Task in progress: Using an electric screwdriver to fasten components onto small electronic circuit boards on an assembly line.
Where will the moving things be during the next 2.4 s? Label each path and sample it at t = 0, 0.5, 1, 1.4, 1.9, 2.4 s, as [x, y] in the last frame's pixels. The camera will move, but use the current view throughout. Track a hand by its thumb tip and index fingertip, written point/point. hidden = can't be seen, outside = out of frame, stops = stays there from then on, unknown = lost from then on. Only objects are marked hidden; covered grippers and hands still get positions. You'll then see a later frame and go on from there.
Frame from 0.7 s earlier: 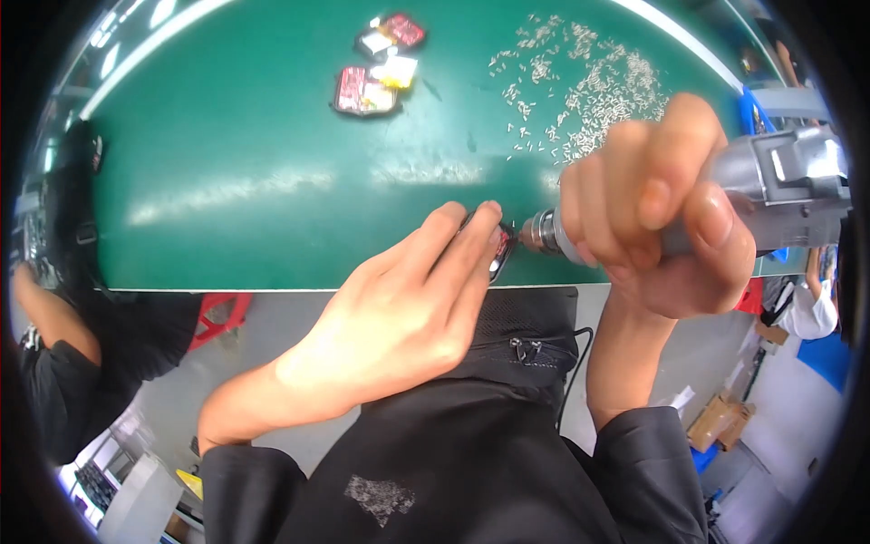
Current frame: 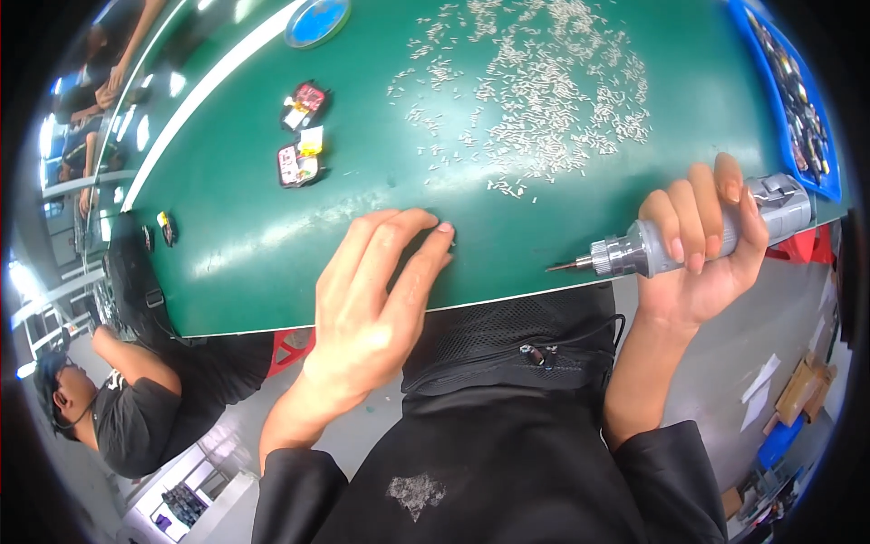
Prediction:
gray electric screwdriver: [693, 235] [715, 236] [738, 272] [715, 283] [726, 286] [755, 240]
small silver screw: hidden hidden [488, 275] [507, 303] [521, 295] hidden
left hand: [423, 262]/[443, 229] [422, 254]/[422, 245] [478, 270]/[485, 270] [492, 297]/[514, 296] [510, 281]/[506, 292] [541, 268]/[537, 279]
right hand: [752, 193]/[740, 199] [746, 198]/[730, 208] [819, 227]/[811, 236] [829, 253]/[812, 251] [828, 270]/[806, 262] [791, 225]/[769, 229]

